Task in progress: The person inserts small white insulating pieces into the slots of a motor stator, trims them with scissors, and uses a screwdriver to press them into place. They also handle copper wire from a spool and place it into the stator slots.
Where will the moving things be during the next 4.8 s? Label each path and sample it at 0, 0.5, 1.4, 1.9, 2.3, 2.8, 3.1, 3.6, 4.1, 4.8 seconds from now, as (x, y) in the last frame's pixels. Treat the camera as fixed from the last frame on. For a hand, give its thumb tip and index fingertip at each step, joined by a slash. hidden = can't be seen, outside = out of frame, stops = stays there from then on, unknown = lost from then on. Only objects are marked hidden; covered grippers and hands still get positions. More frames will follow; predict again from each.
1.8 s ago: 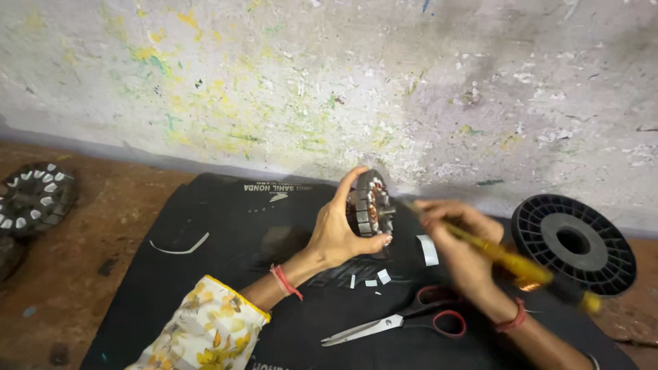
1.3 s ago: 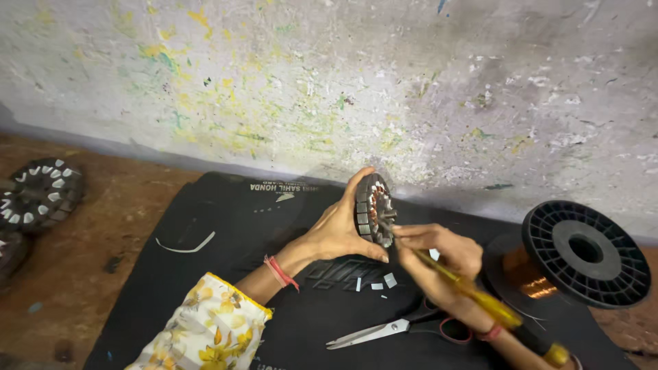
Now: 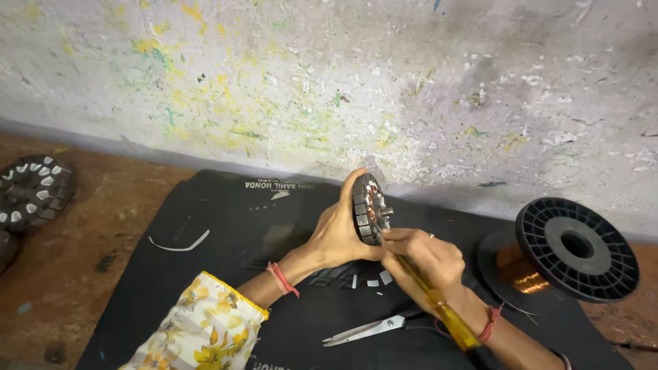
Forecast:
yellow screwdriver: (440, 306) (421, 315) (442, 297) (470, 240) (471, 221) (454, 282) (427, 306) (416, 308) (430, 305) (476, 254)
right hand: (386, 249)/(392, 243) (382, 253)/(389, 252) (384, 237)/(387, 228) (390, 225)/(390, 221) (398, 214)/(397, 218) (384, 234)/(390, 228) (378, 237)/(385, 233) (378, 236)/(385, 232) (377, 236)/(386, 234) (395, 214)/(397, 219)

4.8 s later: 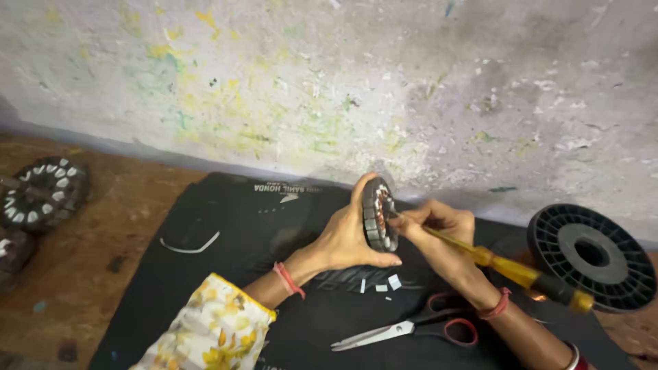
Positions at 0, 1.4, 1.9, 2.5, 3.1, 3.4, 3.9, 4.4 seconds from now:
yellow screwdriver: (483, 256) (419, 312) (468, 271) (497, 216) (378, 331) (340, 303) stops
left hand: (396, 262)/(371, 169) (393, 260)/(367, 168) (391, 258)/(366, 172) (384, 256)/(374, 168) (374, 257)/(377, 168) (376, 255)/(377, 167) (373, 245)/(377, 166) (367, 243)/(379, 168)
right hand: (401, 217)/(403, 222) (379, 243)/(386, 240) (391, 227)/(393, 229) (415, 205)/(413, 207) (413, 292)/(411, 291) (429, 245)/(425, 239) (394, 282)/(389, 266) (400, 283)/(396, 272)

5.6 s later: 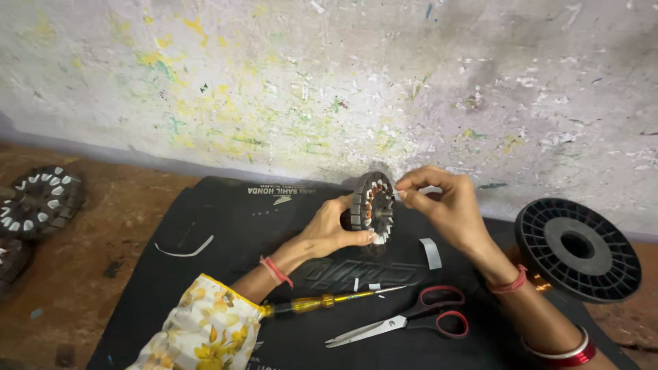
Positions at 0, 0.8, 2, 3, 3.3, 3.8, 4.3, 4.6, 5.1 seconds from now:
round motor stator with partial copper windings: (373, 211) (372, 228) stops
small white insulating piece: (400, 194) (382, 197) (379, 196) (376, 203) stops
left hand: (372, 241)/(371, 209) (366, 224)/(371, 223) (370, 213)/(371, 205) (375, 213)/(371, 198) (371, 207)/(370, 203) (370, 207)/(370, 203) (369, 206)/(373, 204) (369, 206)/(369, 200) (374, 208)/(371, 199)
right hand: (404, 193)/(400, 188) (393, 199)/(392, 193) (390, 198)/(388, 190) (390, 204)/(383, 200) (384, 205)/(380, 192) (377, 213)/(376, 192) (373, 216)/(380, 193) (380, 210)/(381, 193) (380, 210)/(380, 202)

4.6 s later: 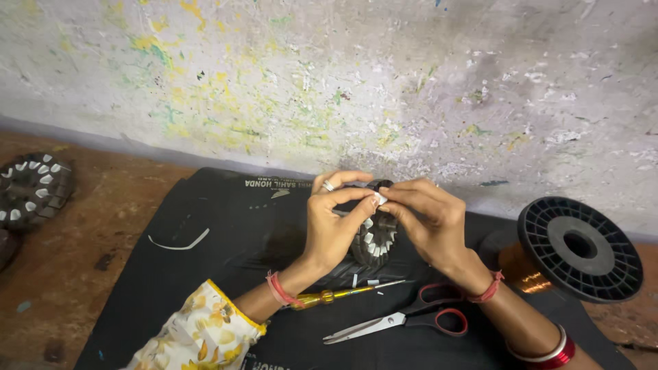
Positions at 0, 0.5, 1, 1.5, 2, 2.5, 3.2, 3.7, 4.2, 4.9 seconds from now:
left hand: (374, 203)/(374, 196) (380, 205)/(376, 196) (368, 196)/(368, 192) (374, 203)/(374, 197) (356, 201)/(358, 179) (365, 209)/(366, 191) (367, 210)/(365, 197) (369, 211)/(369, 199) stops
right hand: (385, 207)/(386, 189) (385, 207)/(385, 198) (386, 209)/(385, 190) (386, 210)/(386, 193) (392, 200)/(387, 198) (396, 197)/(390, 195) (395, 199)/(392, 196) (391, 200)/(391, 195) (392, 198)/(391, 192) (386, 198)/(389, 192)

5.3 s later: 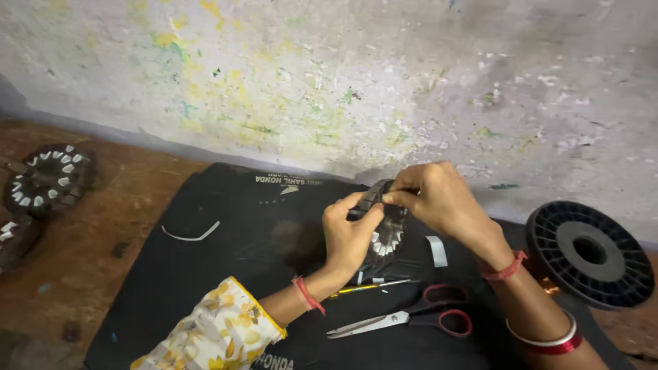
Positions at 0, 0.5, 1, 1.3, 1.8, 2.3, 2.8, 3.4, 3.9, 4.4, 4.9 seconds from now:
right hand: (389, 198)/(394, 189) (392, 198)/(388, 190) (396, 201)/(387, 192) (397, 200)/(387, 192) (393, 191)/(385, 181) (388, 197)/(382, 180) (390, 193)/(379, 182) (387, 200)/(378, 181) (388, 194)/(377, 181) (388, 195)/(378, 180) (436, 167)/(424, 157)

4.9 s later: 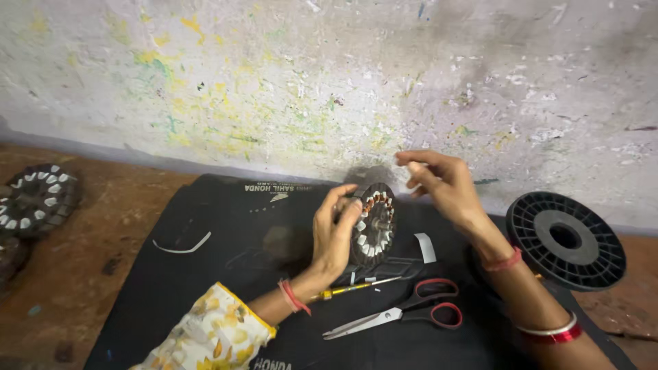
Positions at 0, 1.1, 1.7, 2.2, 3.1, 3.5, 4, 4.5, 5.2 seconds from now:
round motor stator with partial copper windings: (373, 224) (337, 248) (367, 227) (354, 225) (361, 227) stops
thin copper wire strand: hidden hidden hidden hidden hidden (489, 250) (453, 213) (406, 159) (389, 166)
left hand: (358, 203)/(357, 190) (369, 229)/(356, 218) (375, 188)/(369, 194) (353, 191)/(351, 197) (496, 259)/(491, 192) (498, 261)/(494, 245) (450, 196)/(452, 202) (363, 133)/(375, 126) (385, 163)/(384, 158)
right hand: (414, 168)/(402, 159) (388, 253)/(381, 247) (412, 223)/(406, 211) (411, 235)/(404, 221) (493, 214)/(508, 176) (497, 251)/(498, 175) (488, 246)/(457, 182) (452, 196)/(451, 189) (397, 168)/(401, 173)

